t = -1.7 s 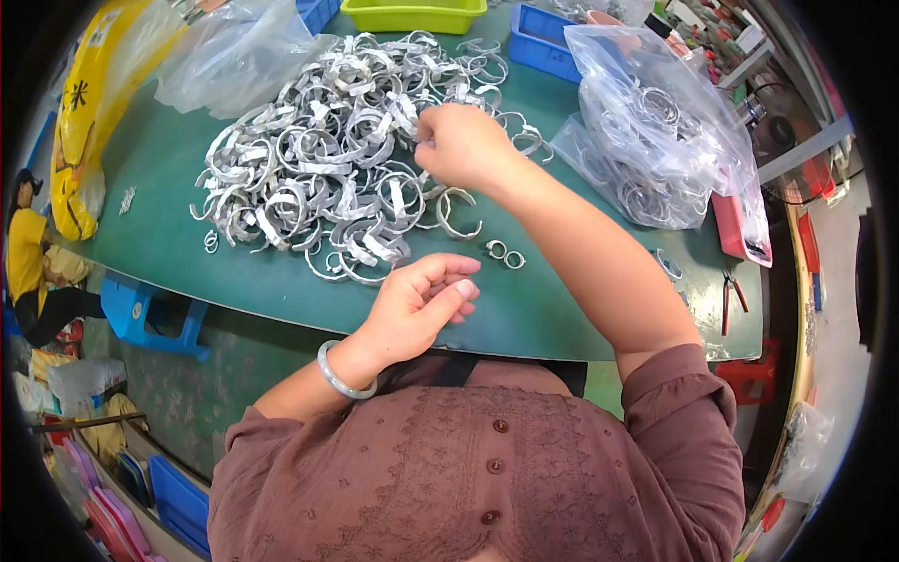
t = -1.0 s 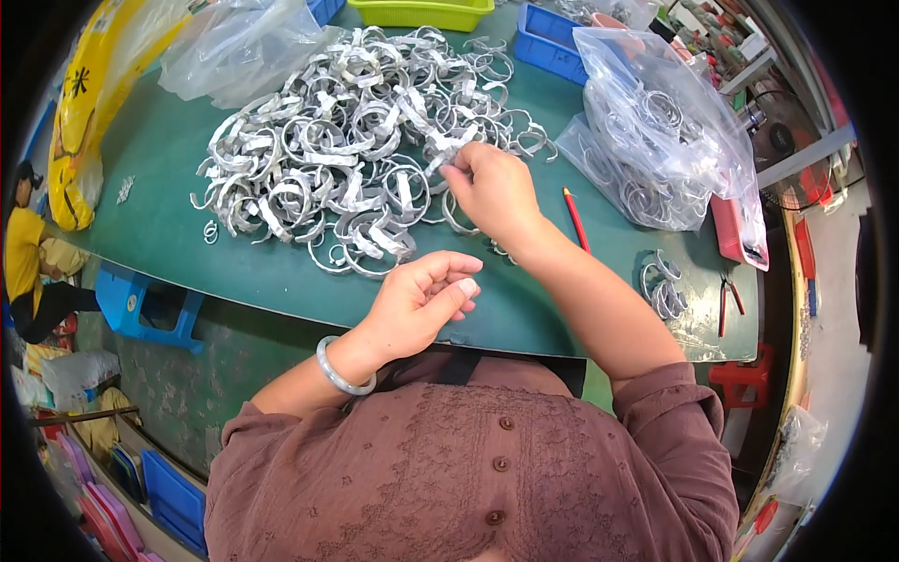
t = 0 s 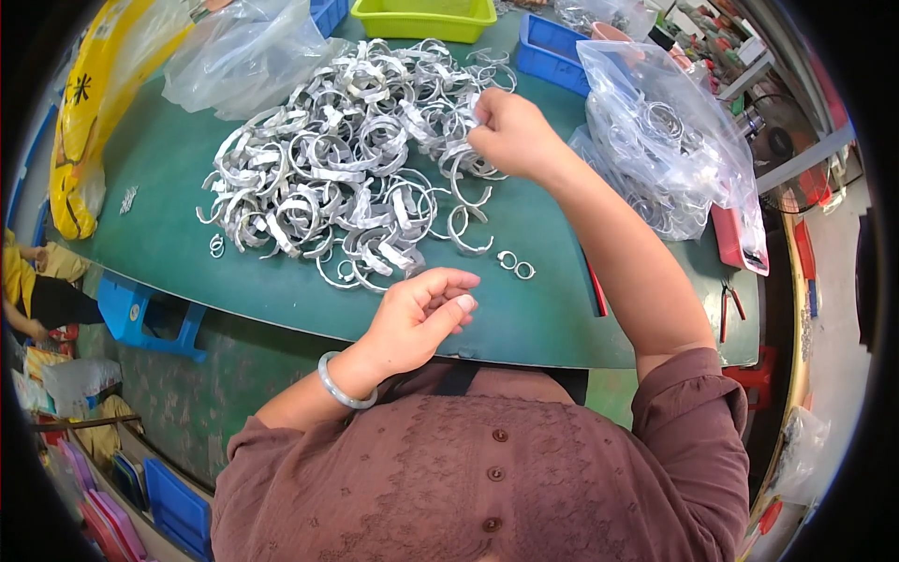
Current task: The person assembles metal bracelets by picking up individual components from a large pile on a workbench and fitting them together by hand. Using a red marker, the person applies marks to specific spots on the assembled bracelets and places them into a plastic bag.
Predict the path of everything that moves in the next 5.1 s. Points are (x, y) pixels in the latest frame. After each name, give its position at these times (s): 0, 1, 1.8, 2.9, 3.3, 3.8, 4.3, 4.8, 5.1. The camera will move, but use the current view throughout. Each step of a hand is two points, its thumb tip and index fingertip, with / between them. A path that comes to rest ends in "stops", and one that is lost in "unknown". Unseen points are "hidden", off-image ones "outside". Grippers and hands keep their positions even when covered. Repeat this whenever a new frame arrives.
silver open cuff bracelet: (472, 166) (500, 165) (543, 196) (578, 222) (540, 211) (539, 221) (532, 221) (527, 224) (526, 225)
silver open cuff bracelet: hidden (491, 188) (518, 207) (553, 231) (560, 251) stops
left hand: (465, 300)/(474, 283) (466, 303)/(475, 286) (488, 291)/(495, 272) (497, 258)/(499, 241) (509, 244)/(511, 229) (503, 229)/(513, 215) (494, 224)/(508, 215) (491, 220)/(502, 217) (488, 221)/(501, 217)
right hand: (479, 129)/(486, 121) (508, 152)/(506, 150) (554, 181)/(546, 171) (584, 206)/(572, 201) (565, 204)/(549, 194) (578, 210)/(551, 214) (572, 211)/(546, 220) (569, 215)/(545, 231) (568, 217)/(544, 232)

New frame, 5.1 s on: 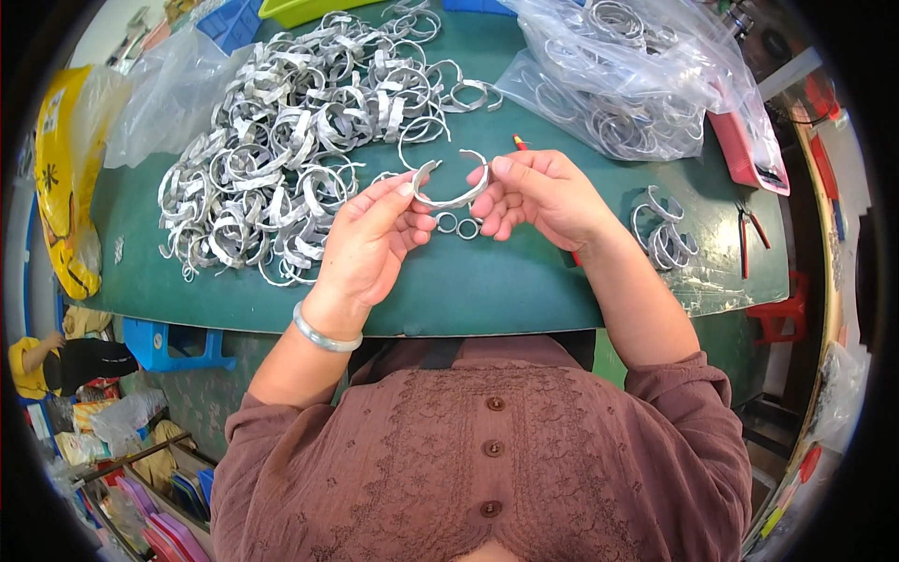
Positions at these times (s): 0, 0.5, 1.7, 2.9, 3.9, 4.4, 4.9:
silver open cuff bracelet: (451, 180) (448, 181) (456, 184) (437, 216) (487, 94) hidden hidden
left hand: (404, 187)/(424, 177) (404, 190)/(418, 172) (420, 211)/(420, 178) (418, 203)/(412, 163) (377, 217)/(372, 175) (380, 235)/(388, 208) (394, 231)/(411, 212)
right hand: (499, 159)/(477, 183) (499, 161)/(475, 180) (495, 177)/(474, 163) (482, 257)/(465, 240) (551, 129)/(548, 116) (495, 97)/(494, 77) (453, 129)/(461, 124)

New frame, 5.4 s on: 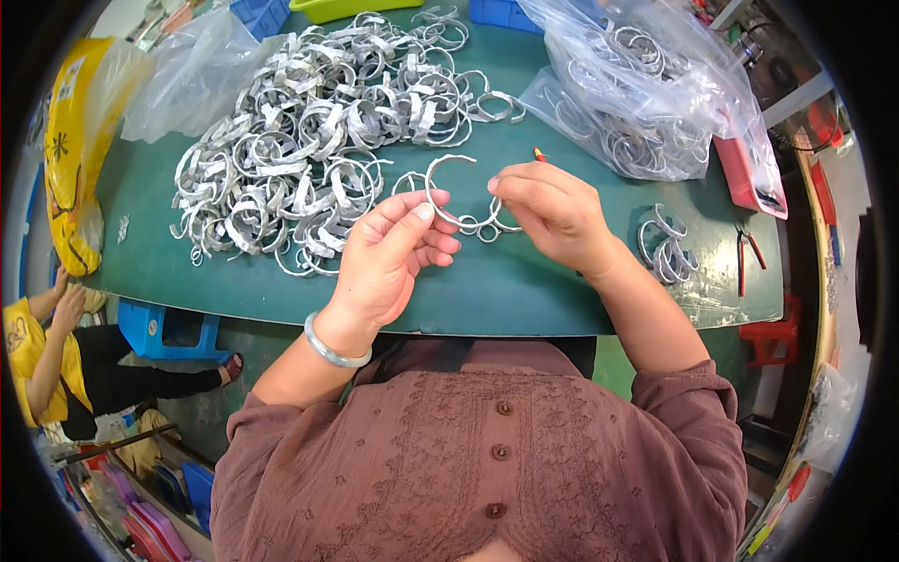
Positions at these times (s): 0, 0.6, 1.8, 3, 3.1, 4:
silver open cuff bracelet: (462, 192) (475, 199) (478, 196) (482, 196) (481, 198) (475, 200)
left hand: (420, 204)/(443, 197) (436, 208)/(456, 196) (439, 207)/(452, 193) (448, 220)/(451, 190) (443, 213)/(451, 193) (448, 215)/(456, 172)
right hand: (510, 202)/(496, 186) (518, 208)/(507, 179) (524, 194)/(506, 171) (523, 202)/(507, 165) (524, 203)/(508, 166) (512, 229)/(505, 212)

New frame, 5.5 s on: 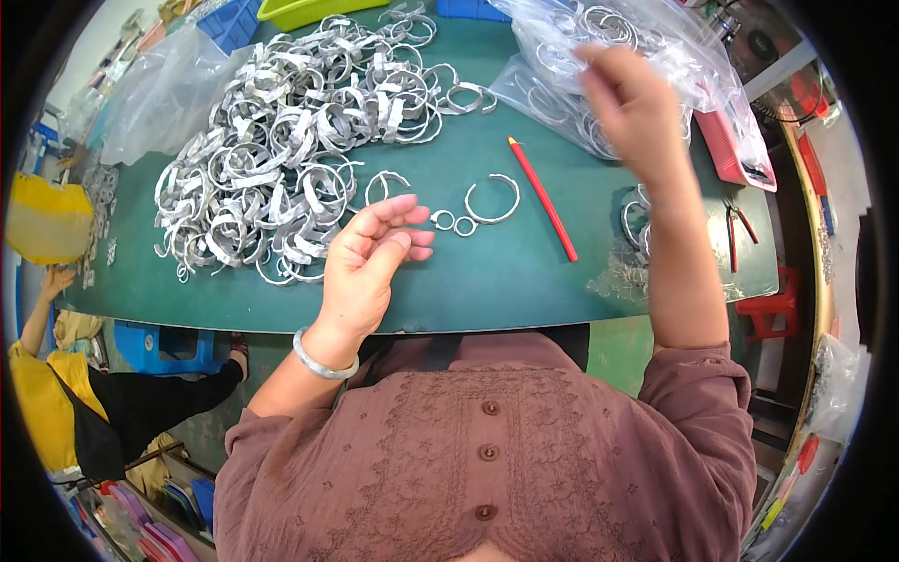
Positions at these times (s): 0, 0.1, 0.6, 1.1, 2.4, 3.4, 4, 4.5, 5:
silver open cuff bracelet: (492, 198) (492, 198) (473, 193) (442, 201) (452, 197) (455, 211) (509, 152) hidden hidden
left hand: (403, 234)/(413, 200) (405, 234)/(413, 201) (424, 226)/(428, 202) (402, 208)/(423, 192) (425, 236)/(408, 185) (427, 242)/(390, 163) (434, 247)/(428, 201) (428, 261)/(437, 235) (428, 270)/(437, 246)
right hand: (586, 81)/(581, 57) (530, 143)/(528, 128) (500, 172)/(504, 166) (480, 178)/(472, 173) (496, 194)/(482, 170) (488, 219)/(478, 179) (544, 126)/(540, 116) (550, 45)/(550, 24) (498, 104)/(494, 99)

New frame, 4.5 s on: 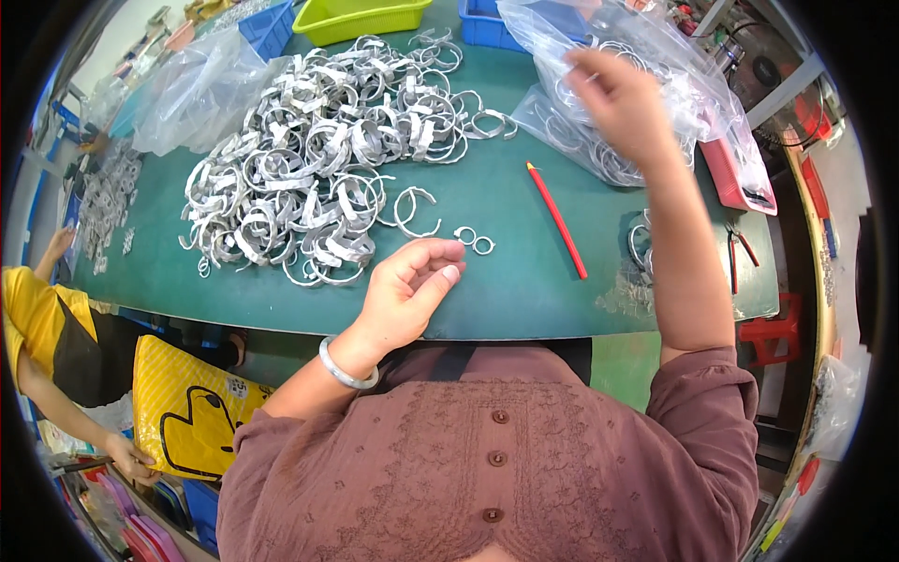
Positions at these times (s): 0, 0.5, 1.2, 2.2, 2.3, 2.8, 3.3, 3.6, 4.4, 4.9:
silver open cuff bracelet: (489, 124) (489, 122) (477, 114) (500, 114) (504, 104) (474, 177) (480, 217) (480, 209) (486, 198) (479, 198)
left hand: (451, 271)/(461, 248) (451, 280)/(459, 258) (454, 276)/(464, 256) (472, 278)/(478, 257) (474, 280)/(479, 259) (449, 231)/(436, 191) (465, 223)/(474, 215) (457, 210)/(467, 211) (438, 201)/(457, 193) (435, 205)/(451, 191)
right hand: (570, 79)/(570, 59) (518, 131)/(515, 127) (512, 111)/(506, 104) (537, 118)/(524, 108) (537, 105)/(526, 95) (514, 156)/(503, 150) (511, 186)/(498, 185) (514, 195)/(498, 188) (519, 197)/(504, 178) (516, 198)/(496, 178)

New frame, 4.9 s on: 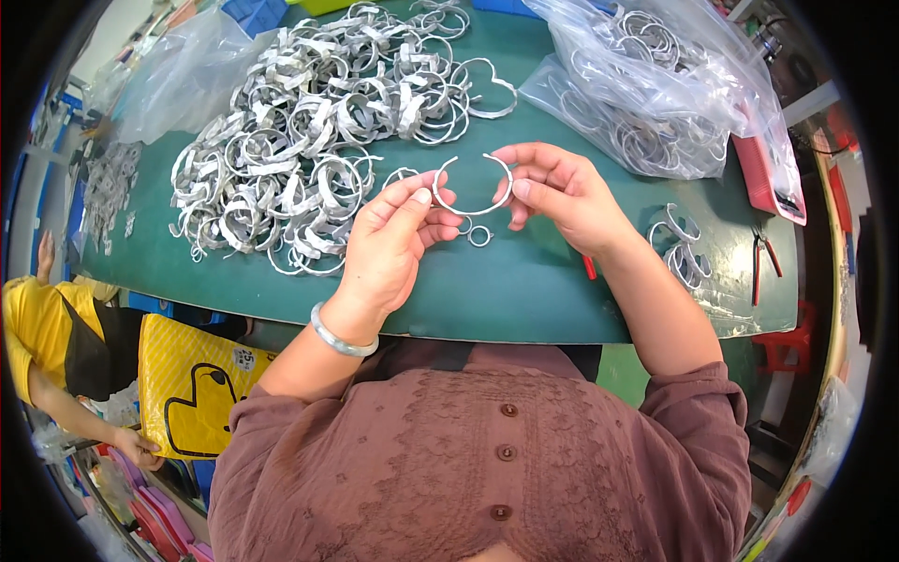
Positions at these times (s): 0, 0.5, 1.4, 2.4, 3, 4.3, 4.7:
silver open cuff bracelet: (472, 184) (474, 182) (464, 191) (458, 199) (453, 206) hidden hidden
left hand: (422, 191)/(443, 175) (424, 190)/(444, 173) (431, 197)/(444, 172) (434, 205)/(433, 153) (437, 213)/(423, 149) (419, 246)/(425, 225) (349, 240)/(319, 202)
right hand: (517, 185)/(496, 160) (515, 182)/(495, 160) (516, 207)/(489, 168) (503, 230)/(490, 218) (503, 230)/(476, 169) (421, 204)/(374, 172) (381, 236)/(340, 206)

